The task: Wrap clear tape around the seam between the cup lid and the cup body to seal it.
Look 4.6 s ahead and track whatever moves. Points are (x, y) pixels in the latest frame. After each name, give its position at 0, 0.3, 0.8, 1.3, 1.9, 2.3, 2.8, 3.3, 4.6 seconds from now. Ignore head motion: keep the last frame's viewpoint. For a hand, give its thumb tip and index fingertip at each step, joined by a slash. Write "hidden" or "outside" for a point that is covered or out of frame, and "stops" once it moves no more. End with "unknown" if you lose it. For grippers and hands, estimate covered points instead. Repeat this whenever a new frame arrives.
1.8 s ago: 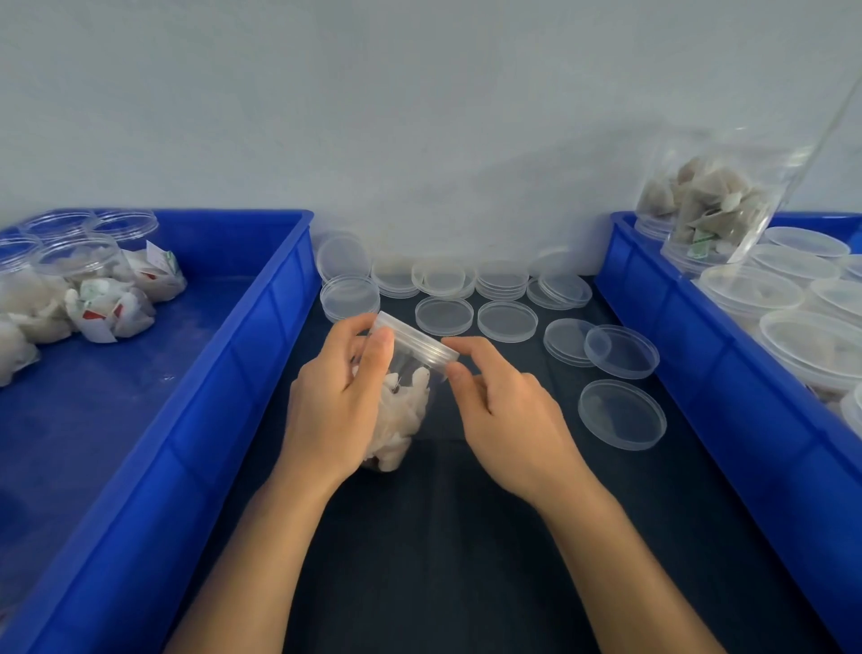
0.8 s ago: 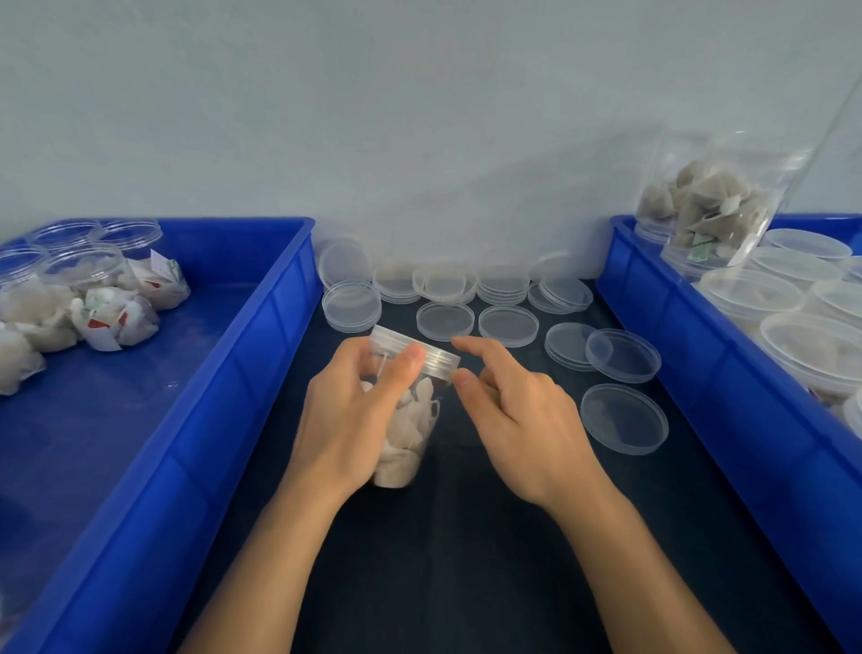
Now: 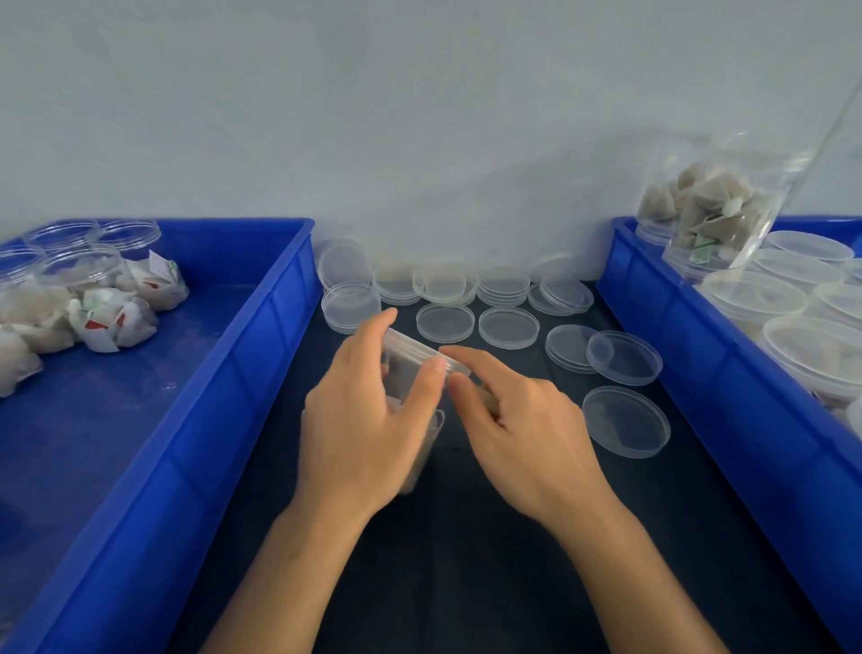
roll of clear tape: (482, 394) (457, 386) (472, 384) (487, 381) (479, 374) (480, 378) (477, 382) (473, 385) hidden
left hand: (436, 360)/(396, 305) (417, 352)/(382, 296) (411, 354)/(399, 313) (408, 354)/(401, 318) (425, 356)/(395, 309) (425, 360)/(410, 315) (433, 373)/(415, 317) (440, 377)/(397, 312) (437, 364)/(410, 328)
right hand: (460, 373)/(438, 345) (477, 379)/(449, 344) (471, 374)/(447, 345) (469, 374)/(446, 351) (479, 381)/(451, 345) (481, 376)/(464, 343) (476, 386)/(449, 354) (488, 388)/(447, 345) (483, 377)/(451, 347)

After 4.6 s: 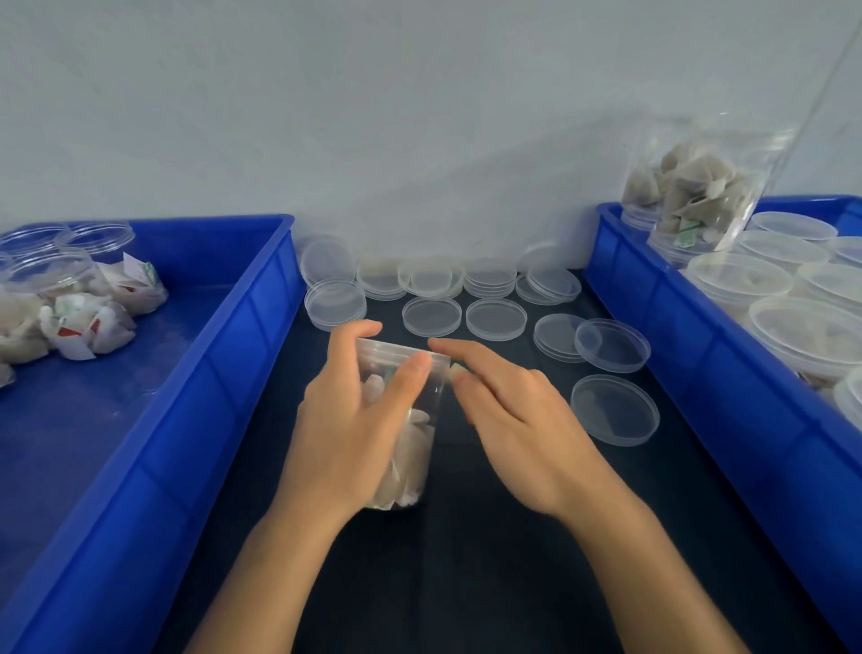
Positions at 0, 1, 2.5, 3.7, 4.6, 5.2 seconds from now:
left hand: (417, 360)/(390, 323) (409, 353)/(375, 318) (416, 366)/(383, 316) (397, 366)/(398, 330) (384, 357)/(397, 347) (421, 378)/(374, 315)
right hand: (467, 371)/(434, 342) (452, 368)/(431, 353) (450, 371)/(434, 347) (453, 373)/(431, 353) (459, 376)/(438, 356) (450, 380)/(482, 432)

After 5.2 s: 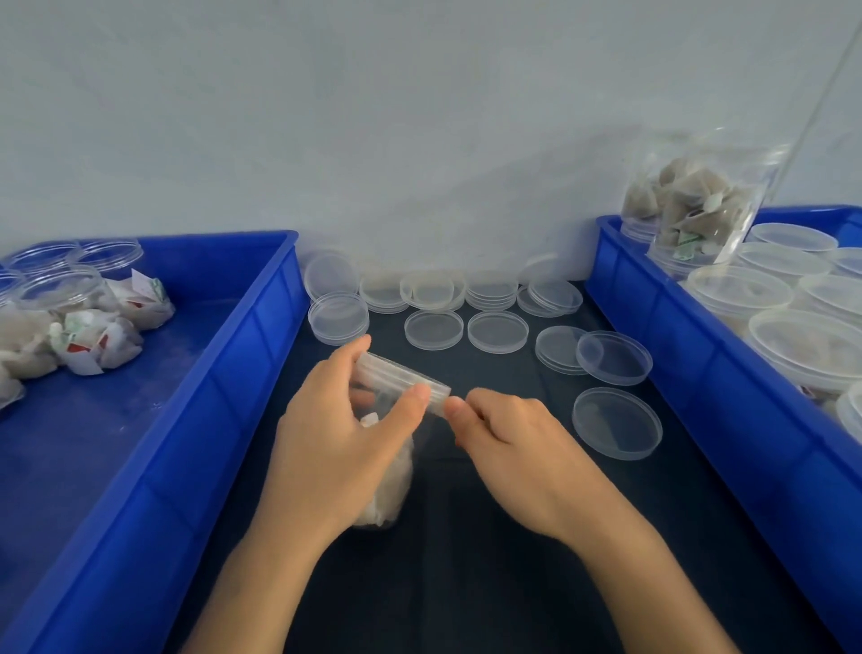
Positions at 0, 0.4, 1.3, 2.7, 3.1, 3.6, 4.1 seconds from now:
clear lidded cup of tea bags: (393, 452) (399, 421) (397, 426) (414, 454) (422, 442) (432, 441) (434, 439)
roll of clear tape: hidden hidden (492, 420) (478, 398) (480, 413) (485, 443) (485, 443)
left hand: (421, 394)/(376, 331) (449, 404)/(381, 332) (447, 399)/(381, 339) (383, 373)/(419, 386) (405, 374)/(380, 342) (412, 375)/(383, 341) (423, 381)/(381, 336)
right hand: (451, 395)/(484, 447) (450, 407)/(463, 452) (453, 402)/(511, 437) (467, 431)/(456, 444) (424, 383)/(442, 385) (460, 380)/(457, 393) (461, 391)/(456, 397)

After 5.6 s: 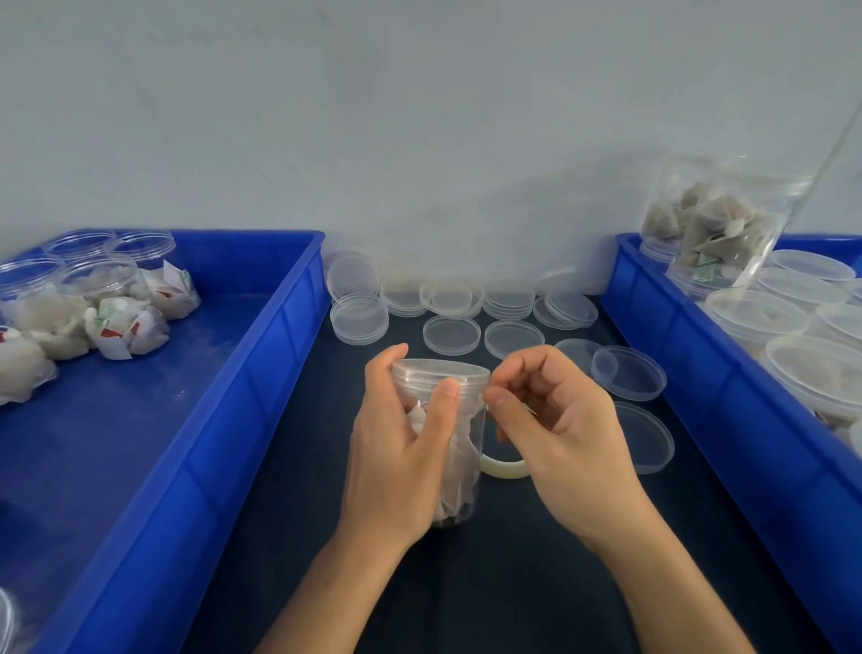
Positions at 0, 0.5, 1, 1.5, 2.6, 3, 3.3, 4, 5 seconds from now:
clear lidded cup of tea bags: (454, 445) (452, 451) (448, 451) (447, 454) (449, 464) (445, 464) (445, 465) (447, 466) (458, 464)
left hand: (447, 385)/(410, 342) (434, 382)/(417, 352) (431, 384)/(418, 352) (435, 379)/(424, 359) (461, 393)/(435, 377) (466, 396)/(444, 385) (428, 383)/(441, 382) (434, 385)/(443, 381) (450, 384)/(460, 375)
right hand: (491, 397)/(493, 390) (508, 393)/(496, 383) (463, 415)/(478, 393) (493, 401)/(492, 404) (470, 391)/(456, 366) (476, 388)/(454, 373) (470, 393)/(456, 373) (480, 401)/(457, 372) (476, 402)/(465, 370)

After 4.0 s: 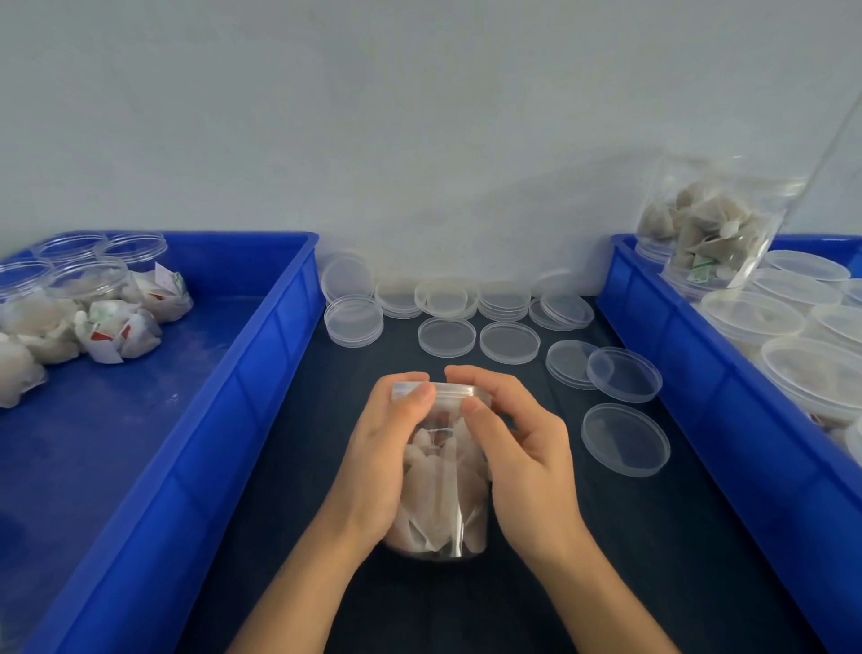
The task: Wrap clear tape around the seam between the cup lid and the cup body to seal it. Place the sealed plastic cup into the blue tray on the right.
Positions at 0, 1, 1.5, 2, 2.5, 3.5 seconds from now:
clear lidded cup of tea bags: (440, 472) (451, 470) (453, 472) (451, 473) (616, 260) (757, 247)
left hand: (427, 390)/(436, 384) (442, 389)/(454, 379) (441, 387)/(451, 376) (444, 394)/(455, 366) (595, 331)/(582, 286) (703, 333)/(686, 287)
right hand: (473, 406)/(450, 377) (469, 407)/(458, 374) (493, 404)/(462, 378) (472, 399)/(470, 357) (643, 162)/(693, 131) (799, 162)/(859, 133)

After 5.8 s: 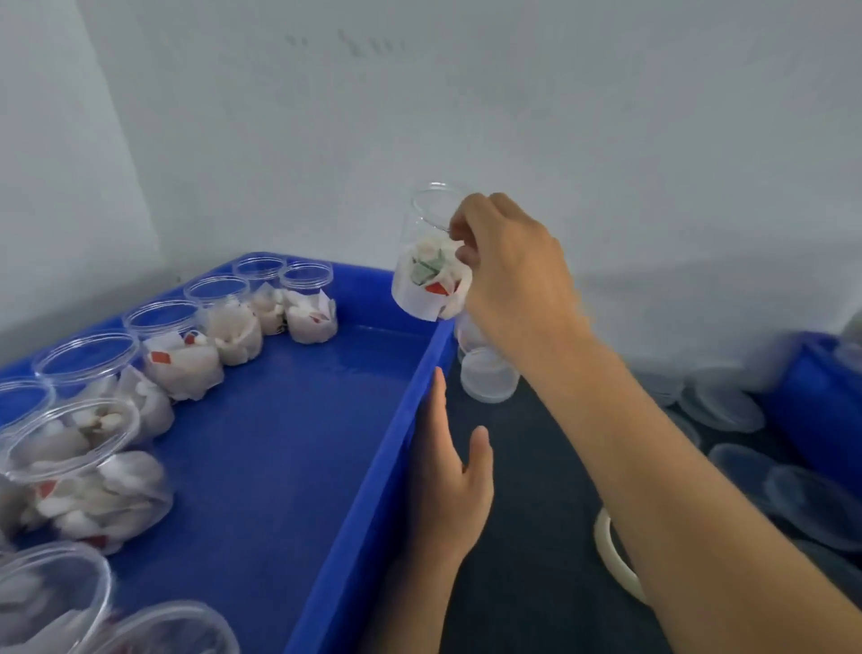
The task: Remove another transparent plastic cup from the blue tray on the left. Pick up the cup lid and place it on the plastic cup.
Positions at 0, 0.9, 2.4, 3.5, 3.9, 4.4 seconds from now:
clear plastic cup of tea bags: (435, 256) (532, 430) (580, 450) (575, 455) (578, 457) (582, 497)
round clear plastic lid: hidden (586, 408) (576, 397) (575, 407) (568, 406) (582, 428)
left hand: (477, 426)/(434, 366) (543, 454)/(492, 390) (582, 481)/(533, 386) (581, 480)/(530, 392) (587, 481)/(536, 389) (560, 476)/(552, 421)
right hand: (486, 261)/(464, 241) (589, 447)/(584, 426) (594, 362)/(581, 393) (612, 378)/(577, 394) (589, 412)/(562, 390) (614, 447)/(571, 414)

